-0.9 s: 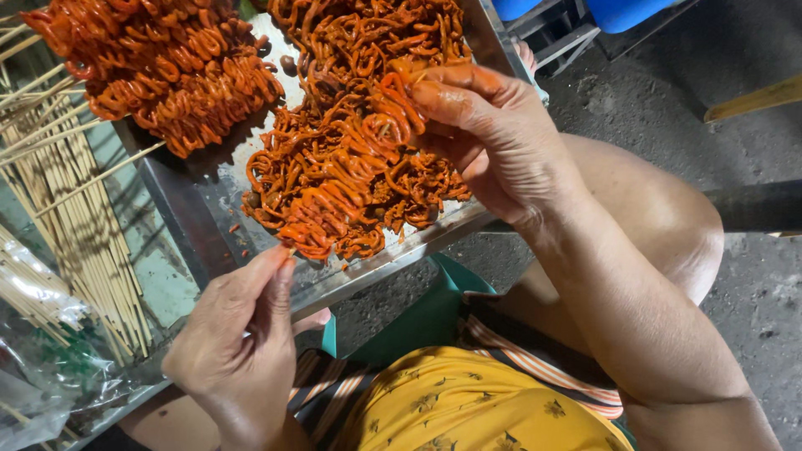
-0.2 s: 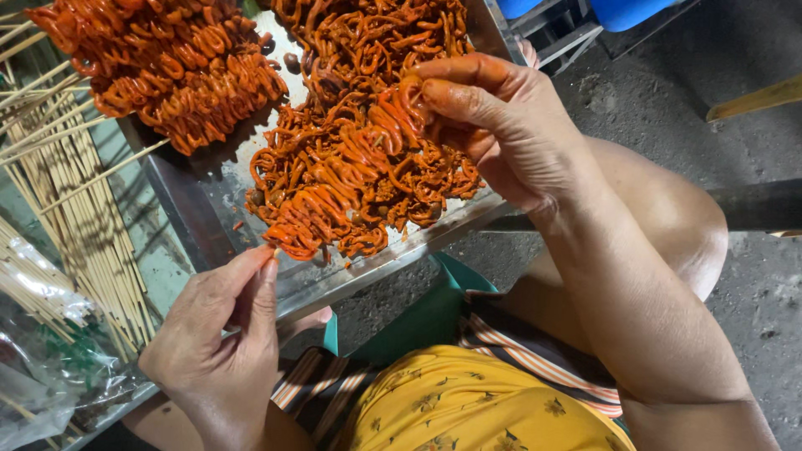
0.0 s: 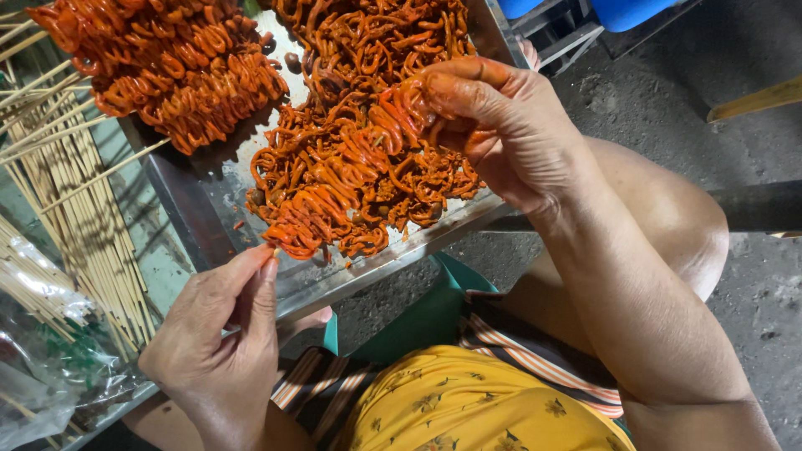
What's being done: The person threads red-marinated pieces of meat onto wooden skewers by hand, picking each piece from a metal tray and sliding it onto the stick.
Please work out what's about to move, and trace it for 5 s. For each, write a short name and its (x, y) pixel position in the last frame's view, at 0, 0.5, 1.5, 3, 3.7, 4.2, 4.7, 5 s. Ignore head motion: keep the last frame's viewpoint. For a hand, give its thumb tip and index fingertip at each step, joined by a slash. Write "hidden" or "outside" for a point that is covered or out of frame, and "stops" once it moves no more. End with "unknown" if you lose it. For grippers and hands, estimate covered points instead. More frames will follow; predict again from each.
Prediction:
wooden skewer with red-marinated meat: (350, 172) (342, 173) (356, 172) (331, 151) (351, 155) stops
left hand: (269, 259)/(257, 250) (262, 258)/(245, 243) (293, 253)/(281, 239) (265, 240)/(251, 238) (280, 239)/(266, 230) (281, 240)/(269, 228) (271, 240)/(257, 228) (273, 237)/(257, 230)
right hand: (449, 86)/(439, 72) (445, 94)/(432, 79) (415, 124)/(417, 83) (468, 82)/(460, 71) (460, 75)/(450, 53) (460, 76)/(451, 62) (456, 68)/(440, 69) (457, 76)/(441, 73)

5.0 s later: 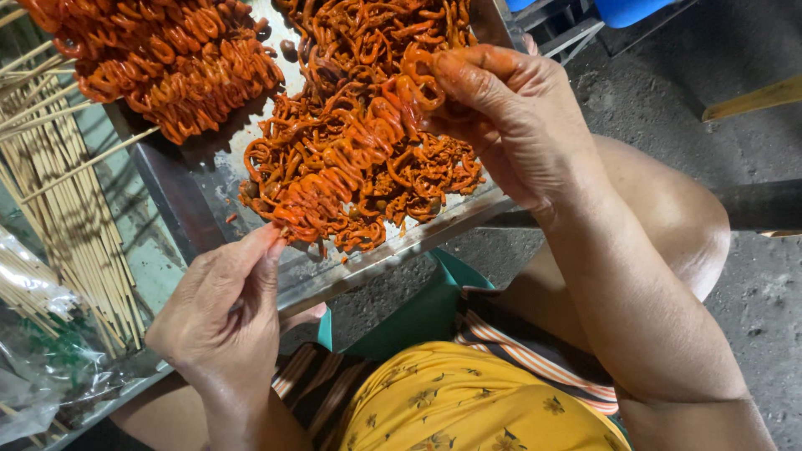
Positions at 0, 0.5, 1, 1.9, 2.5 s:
wooden skewer with red-marinated meat: (355, 150) (352, 152) (351, 144) (374, 138) (362, 144)
left hand: (273, 235)/(257, 227) (275, 231)/(263, 223) (286, 235)/(271, 223) (298, 235)/(286, 225) (285, 241)/(273, 235)
right hand: (462, 72)/(445, 69) (451, 80)/(436, 72) (479, 33)/(416, 64) (471, 57)/(456, 44) (466, 68)/(457, 53)

